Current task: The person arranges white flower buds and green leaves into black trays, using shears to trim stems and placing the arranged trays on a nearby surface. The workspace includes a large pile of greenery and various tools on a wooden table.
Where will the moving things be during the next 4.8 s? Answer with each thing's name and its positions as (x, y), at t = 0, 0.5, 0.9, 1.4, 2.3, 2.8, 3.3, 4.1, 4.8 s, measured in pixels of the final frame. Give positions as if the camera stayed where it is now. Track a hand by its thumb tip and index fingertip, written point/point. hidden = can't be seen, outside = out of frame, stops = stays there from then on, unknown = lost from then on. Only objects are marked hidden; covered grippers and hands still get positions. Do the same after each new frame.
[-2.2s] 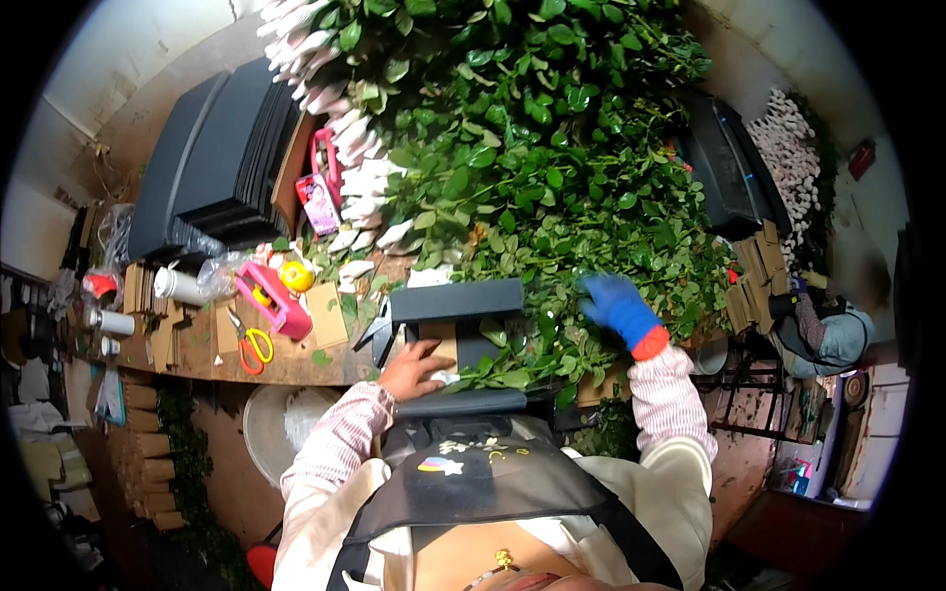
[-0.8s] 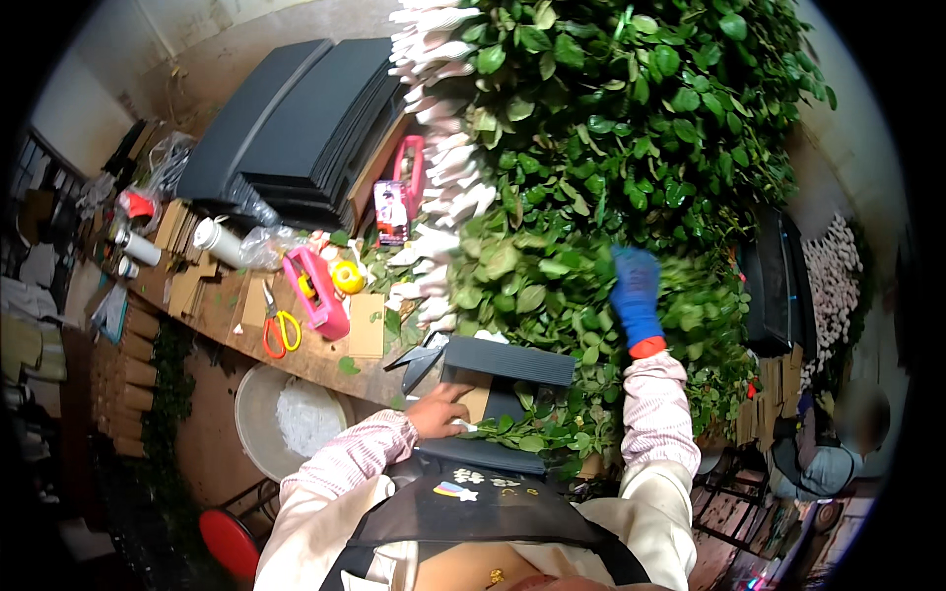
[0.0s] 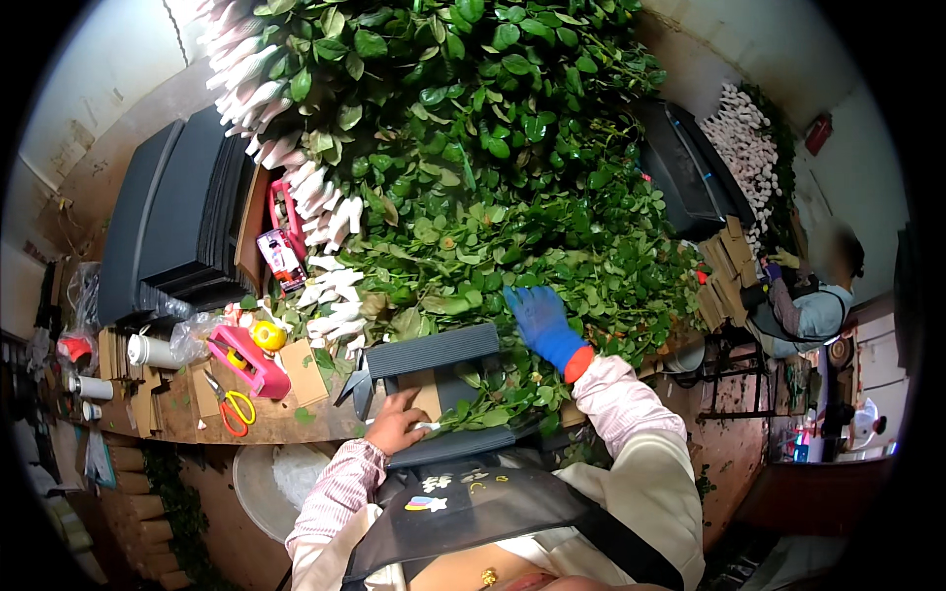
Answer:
leafy rose stem with netted bud: hidden (464, 231) (504, 193) (548, 382) hidden hidden hidden hidden hidden
leafy rose stem with netted bud: hidden hidden hidden hidden (476, 256) (483, 215) (485, 259) hidden hidden
left hand: (424, 432)/(427, 419) (422, 432)/(425, 419) (426, 429)/(429, 417) (428, 425)/(410, 377) (420, 422)/(423, 407) stops
right hand: (519, 318)/(511, 292) (478, 226)/(465, 204) (600, 212)/(578, 176) (582, 380)/(565, 370) (486, 280)/(471, 249) (508, 187)/(511, 169) (525, 282)/(520, 271) (495, 292)/(497, 284) (542, 273)/(541, 265)

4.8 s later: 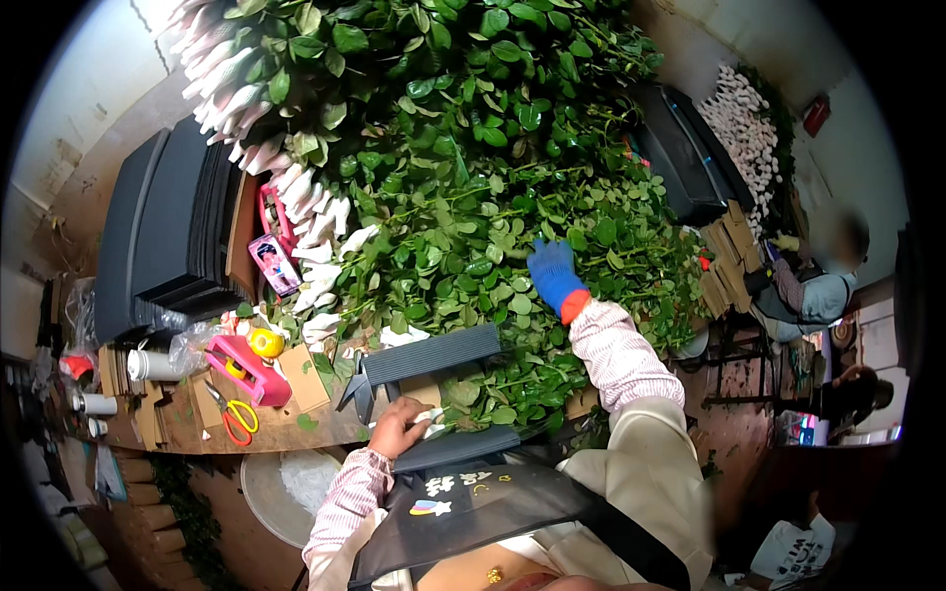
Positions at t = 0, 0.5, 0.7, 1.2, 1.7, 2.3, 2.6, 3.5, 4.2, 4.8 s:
leafy rose stem with netted bud: (510, 259) (515, 232) (519, 222) (509, 222) hidden hidden hidden hidden hidden hidden
leafy rose stem with netted bud: hidden hidden hidden hidden (486, 258) (463, 263) (559, 374) (530, 372) hidden hidden
leafy rose stem with netted bud: hidden hidden hidden hidden hidden hidden hidden (505, 294) (467, 244) (447, 215)
left hand: (429, 422)/(429, 409) (427, 417)/(426, 409) (428, 412)/(425, 404) (425, 414)/(422, 407) (429, 414)/(425, 406) (430, 413)/(427, 405) (432, 412)/(416, 379) (425, 418)/(417, 395) stops
right hand: (537, 265)/(536, 257) (560, 226)/(541, 203) (577, 210)/(565, 183) (550, 230)/(551, 205) (525, 258)/(519, 241) (634, 278)/(610, 251) (616, 368)/(608, 359) (576, 333)/(577, 328) (494, 260)/(502, 247) (463, 256)/(476, 245)

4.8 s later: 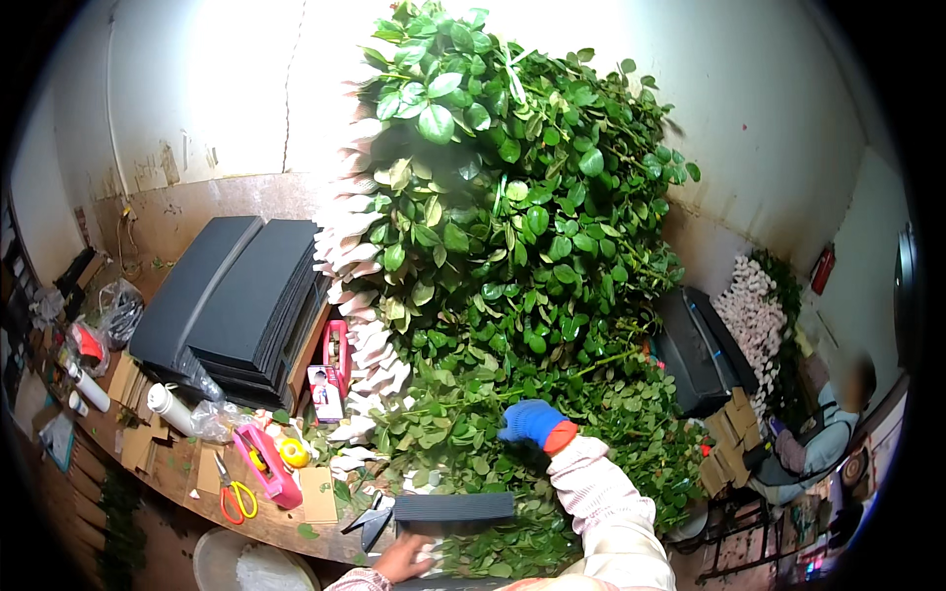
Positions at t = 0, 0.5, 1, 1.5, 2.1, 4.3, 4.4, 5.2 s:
scissors with yellow and orange handles: (234, 492) (234, 492) (234, 492) (224, 488) (410, 528) (351, 339) (382, 296) (551, 131)
leafy rose stem with netted bud: (495, 399) (492, 427) hidden hidden hidden hidden hidden hidden
left hand: (433, 563)/(429, 541) (435, 556)/(436, 533) (338, 518)/(337, 513) (234, 491)/(225, 485) (398, 566)/(389, 527) (339, 494)/(317, 461) (372, 488)/(350, 446) (230, 504)/(204, 484)
right hand: (500, 436)/(511, 428) (503, 433)/(514, 410) (529, 489)/(528, 461) (404, 547)/(397, 522) (397, 527)/(404, 503) (333, 359)/(330, 334) (356, 300)/(354, 281) (544, 131)/(560, 129)

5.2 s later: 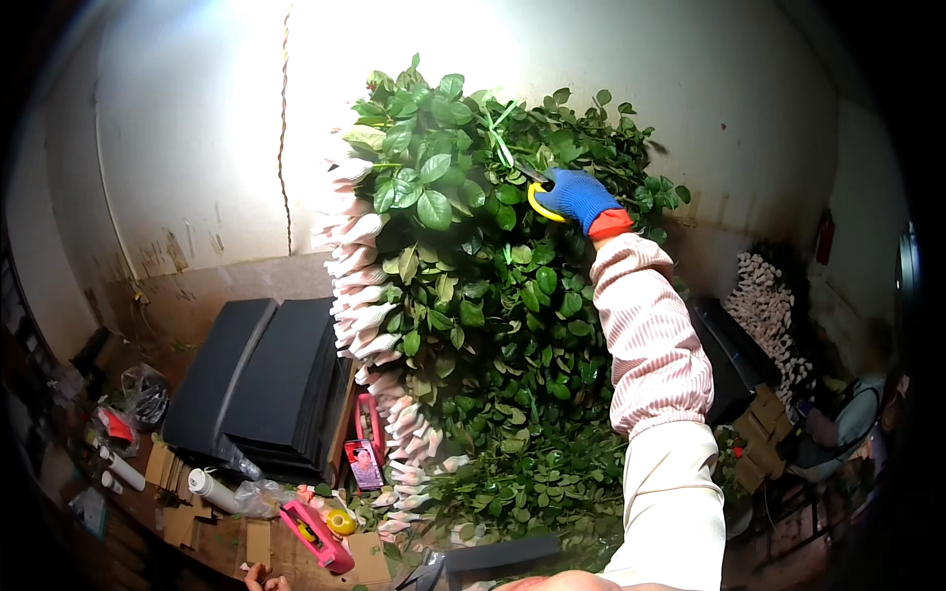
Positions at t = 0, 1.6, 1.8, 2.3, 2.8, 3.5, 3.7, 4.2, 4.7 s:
scissors with yellow and orange handles: (540, 191) outside outside (376, 573) (369, 562) (372, 572) stops
bunch of leafy roses with netted buds: (495, 155) (499, 159) (503, 166) (498, 182) (521, 233) (554, 393) (559, 455) (562, 478) (562, 478)
left hand: (286, 577)/(258, 562) (371, 585)/(360, 578) (389, 586)/(382, 582) (371, 571)/(355, 569) (390, 569)/(369, 555) outside/(463, 590) outside/(485, 579) outside/(477, 577) outside/(480, 584)
right hand: (533, 191)/(547, 183) (533, 187)/(529, 143) (542, 191)/(534, 149) (544, 196)/(533, 170) (570, 231)/(564, 215) (616, 410)/(610, 388) (593, 458)/(588, 439) outside/(533, 581) (572, 515)/(572, 503)

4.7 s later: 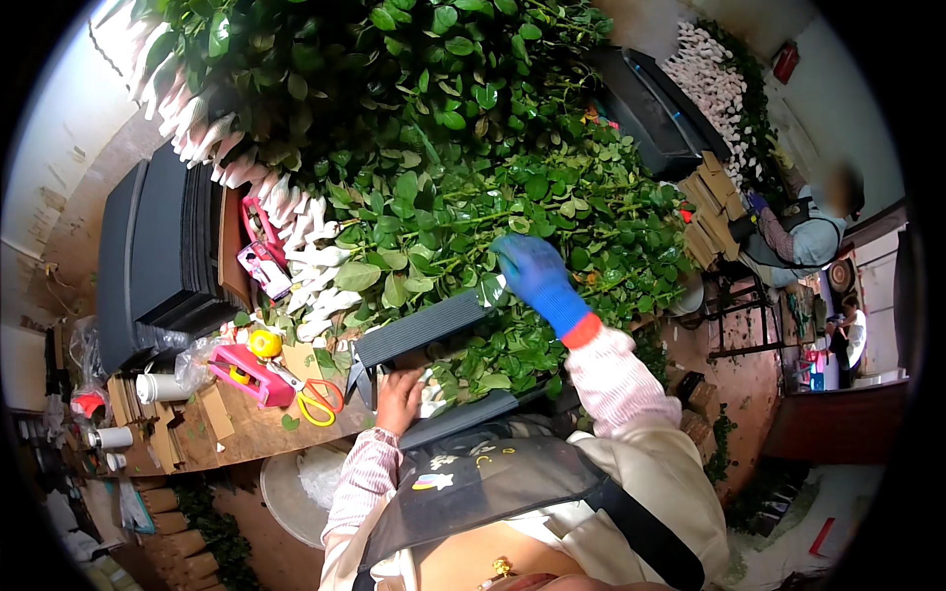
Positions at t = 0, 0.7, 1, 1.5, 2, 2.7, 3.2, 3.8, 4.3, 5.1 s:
leafy rose stem with netted bud: hidden (474, 238) (477, 206) (478, 322) (530, 316) (533, 330) (533, 330) hidden hidden hidden
leafy rose stem with netted bud: hidden hidden hidden hidden (523, 254) (523, 254) (523, 254) (516, 346) (510, 334) (522, 311)
left hand: (421, 385)/(421, 372) (421, 382)/(419, 369) (419, 383)/(417, 370) (420, 382)/(420, 372) (425, 380)/(398, 356) (422, 380)/(405, 358) (425, 378)/(409, 357) (423, 378)/(417, 365) (420, 391)/(416, 386) (427, 377)/(414, 360)
right hand: (497, 270)/(494, 255) (475, 257)/(470, 237) (503, 219)/(498, 200) (511, 293)/(477, 290) (531, 312)/(529, 302) (537, 258)/(536, 239) (537, 276)/(538, 244) (544, 349)/(528, 335) (519, 340)/(510, 331) (532, 319)/(528, 304)

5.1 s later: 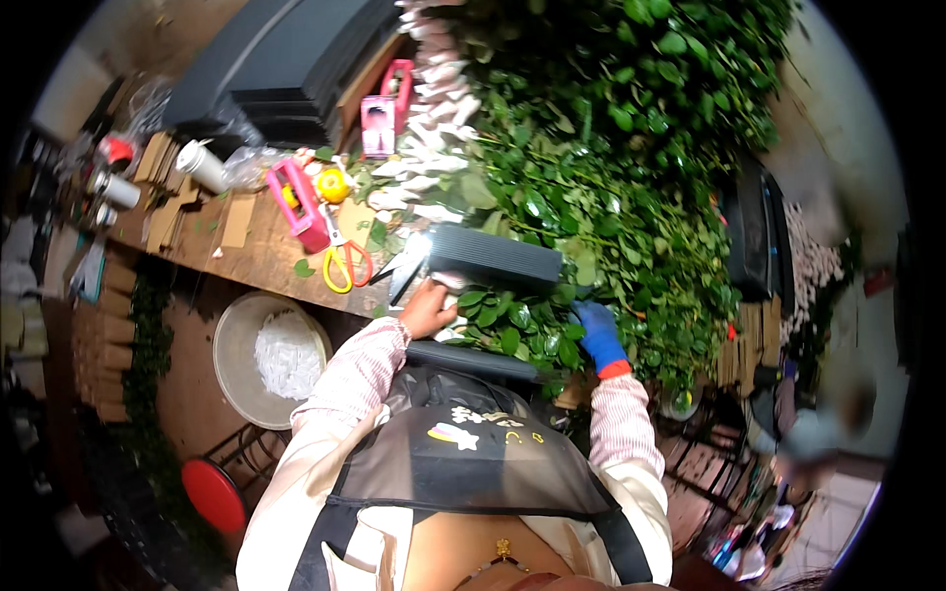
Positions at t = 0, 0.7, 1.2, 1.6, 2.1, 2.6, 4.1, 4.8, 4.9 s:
white foam net bud sleeves: hidden (446, 318) (446, 318) (446, 318) (445, 317) (442, 324) (251, 361) hidden hidden
left hand: (454, 310)/(452, 288) (459, 293)/(457, 285) (410, 276)/(408, 285) (430, 281)/(427, 288) (435, 306)/(427, 307) (443, 322)/(429, 322) (299, 346)/(288, 336) (452, 339)/(442, 298) (453, 338)/(443, 299)
right hand: (572, 319)/(576, 304) (488, 300)/(493, 285) (486, 308)/(493, 289) (484, 301)/(491, 285) (475, 311)/(489, 306) (475, 330)/(488, 310) (472, 341)/(478, 342) (474, 335)/(481, 323) (469, 334)/(475, 321)

